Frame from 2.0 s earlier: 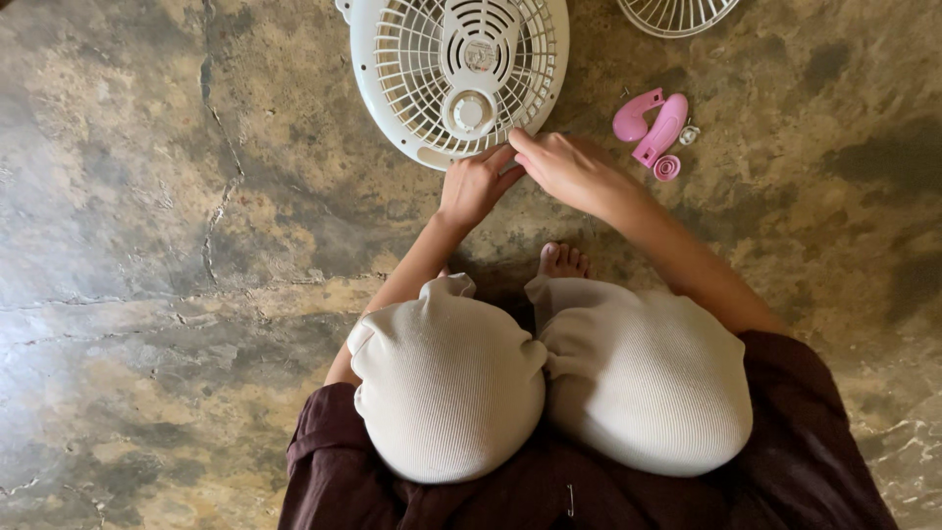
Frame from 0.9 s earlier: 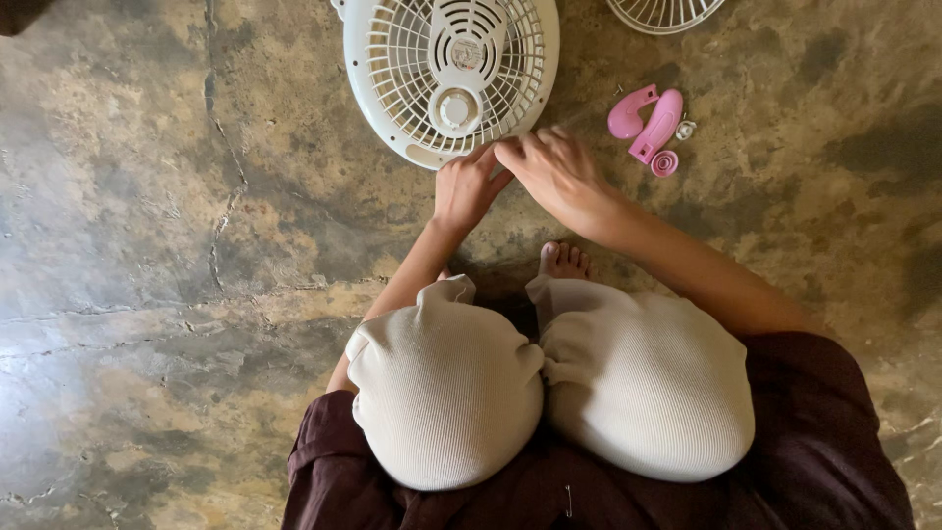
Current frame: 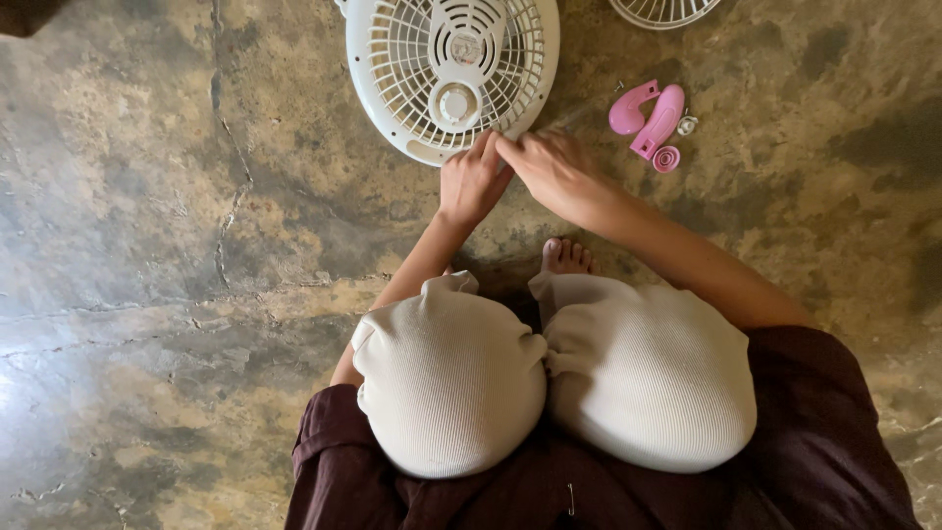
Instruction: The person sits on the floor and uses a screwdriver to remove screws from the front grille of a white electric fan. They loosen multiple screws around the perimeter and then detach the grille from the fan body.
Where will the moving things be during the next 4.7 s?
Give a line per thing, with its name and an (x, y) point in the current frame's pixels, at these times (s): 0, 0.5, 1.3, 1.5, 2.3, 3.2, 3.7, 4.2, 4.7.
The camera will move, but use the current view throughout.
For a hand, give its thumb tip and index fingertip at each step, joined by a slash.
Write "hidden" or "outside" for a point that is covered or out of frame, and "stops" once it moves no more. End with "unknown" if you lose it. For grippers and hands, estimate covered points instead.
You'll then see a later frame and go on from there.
small clear-handled screwdriver with red shaft: hidden hidden hidden hidden (488, 160) (542, 192) stops
large purple-handled screwdriver: hidden (567, 140) (567, 140) (567, 140) (567, 140) (567, 140) (567, 147) (626, 99) (544, 118)
left hand: (513, 161)/(499, 146) (482, 161)/(486, 148) (492, 171)/(494, 147) (489, 174)/(490, 155) (469, 161)/(452, 152) (458, 170)/(460, 155) (451, 181)/(467, 156) (460, 180)/(475, 158) (465, 180)/(476, 159)
right hand: (527, 163)/(510, 144) (513, 163)/(505, 166) (516, 164)/(499, 156) (515, 165)/(500, 164) (510, 175)/(494, 170) (560, 201)/(560, 193) (562, 165)/(584, 150) (630, 104)/(651, 85) (546, 135)/(569, 112)

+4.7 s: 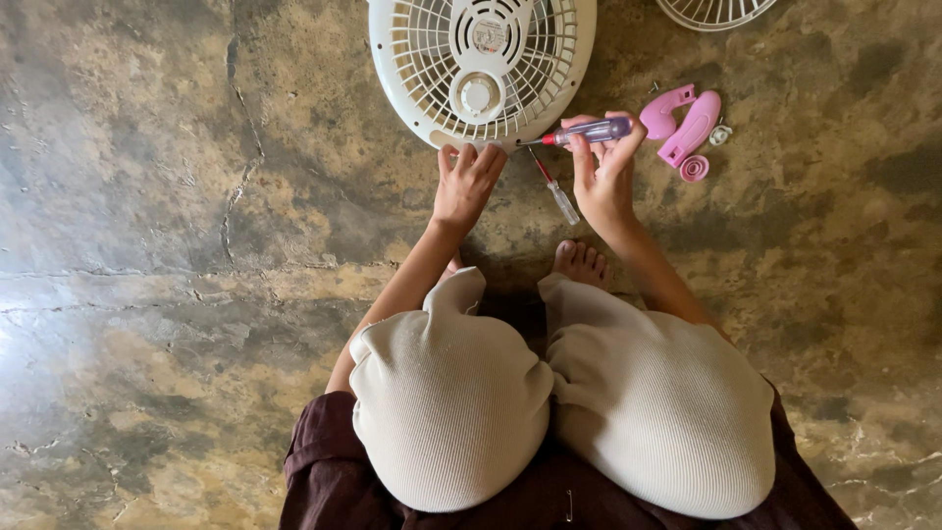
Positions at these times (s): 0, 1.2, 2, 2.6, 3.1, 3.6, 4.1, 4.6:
large purple-handled screwdriver: (586, 132) (541, 154) (538, 170) (546, 162) (541, 166) (536, 169) (531, 173) (529, 197)
left hand: (484, 174)/(498, 153) (487, 174)/(499, 154) (517, 146)/(537, 118) (555, 169)/(568, 125) (550, 161)/(545, 138) (546, 167)/(539, 137) (549, 168)/(534, 140) (540, 183)/(534, 151)
right hand: (577, 137)/(605, 115) (533, 162)/(553, 133) (536, 162)/(553, 135) (538, 163)/(551, 139) (543, 158)/(571, 141) (553, 167)/(558, 152) (548, 172)/(549, 135) (544, 173)/(541, 158)

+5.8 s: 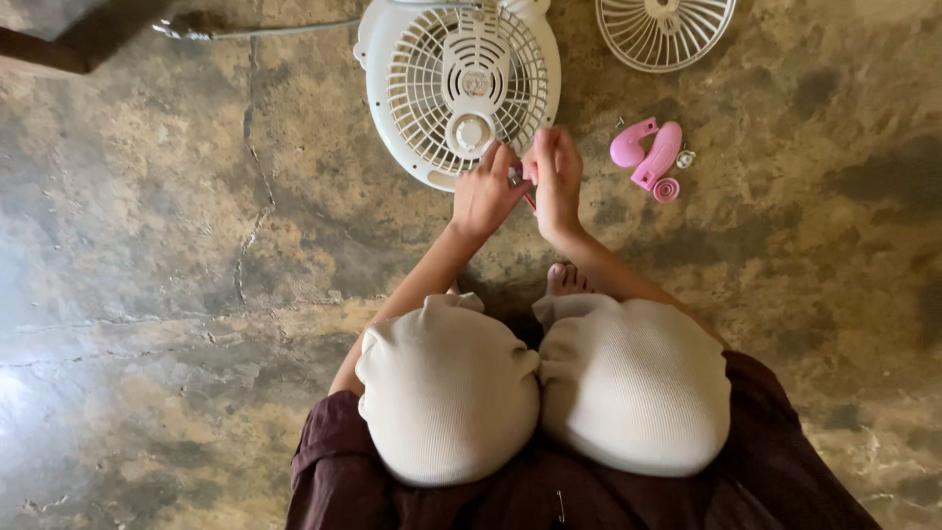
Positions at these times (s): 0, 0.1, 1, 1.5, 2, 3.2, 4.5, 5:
left hand: (533, 177)/(513, 162) (531, 176)/(514, 161) (520, 176)/(506, 168) (516, 176)/(514, 168) (527, 182)/(505, 157) (520, 184)/(515, 170) (514, 179)/(512, 165) (511, 178)/(506, 144)
right hand: (542, 133)/(537, 148) (552, 127)/(545, 144) (522, 147)/(530, 143) (492, 140)/(496, 135) (522, 129)/(521, 132) (506, 158)/(509, 150) (521, 169)/(509, 164) (520, 168)/(524, 155)

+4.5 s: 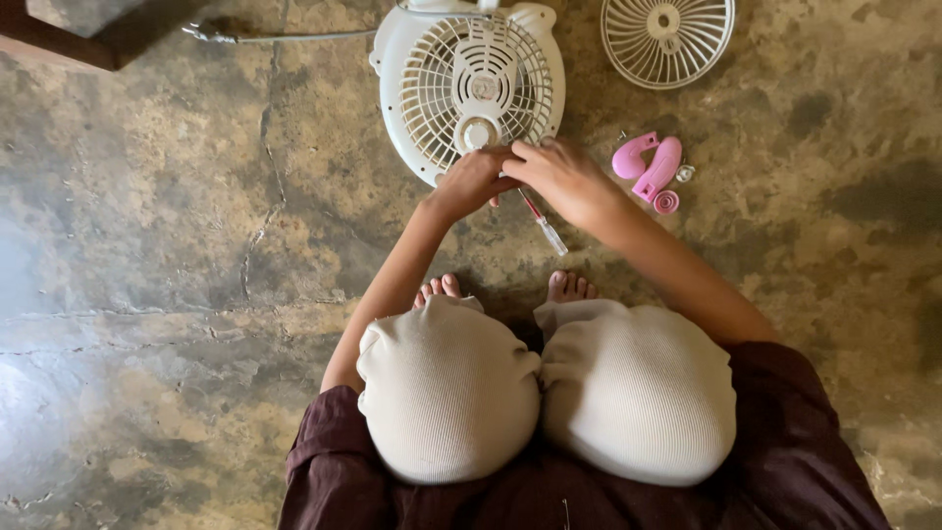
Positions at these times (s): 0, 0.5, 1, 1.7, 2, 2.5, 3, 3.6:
small clear-handled screwdriver with red shaft: (543, 222) (543, 222) (543, 222) (543, 222) (543, 222) (565, 183) (551, 182) (533, 176)
large purple-handled screwdriver: hidden hidden hidden (593, 163) (585, 140) (585, 140) hidden hidden
left hand: (522, 185)/(520, 172) (519, 185)/(515, 151) (491, 168)/(514, 101) (488, 174)/(512, 109) (489, 173)/(514, 109) (480, 162)/(518, 111) (485, 162)/(519, 112) (497, 166)/(526, 113)
right hand: (528, 175)/(517, 170) (527, 175)/(532, 162) (540, 173)/(544, 166) (594, 205)/(607, 186) (545, 233)/(562, 217) (577, 181)/(577, 175) (557, 171)/(563, 180) (531, 170)/(538, 170)

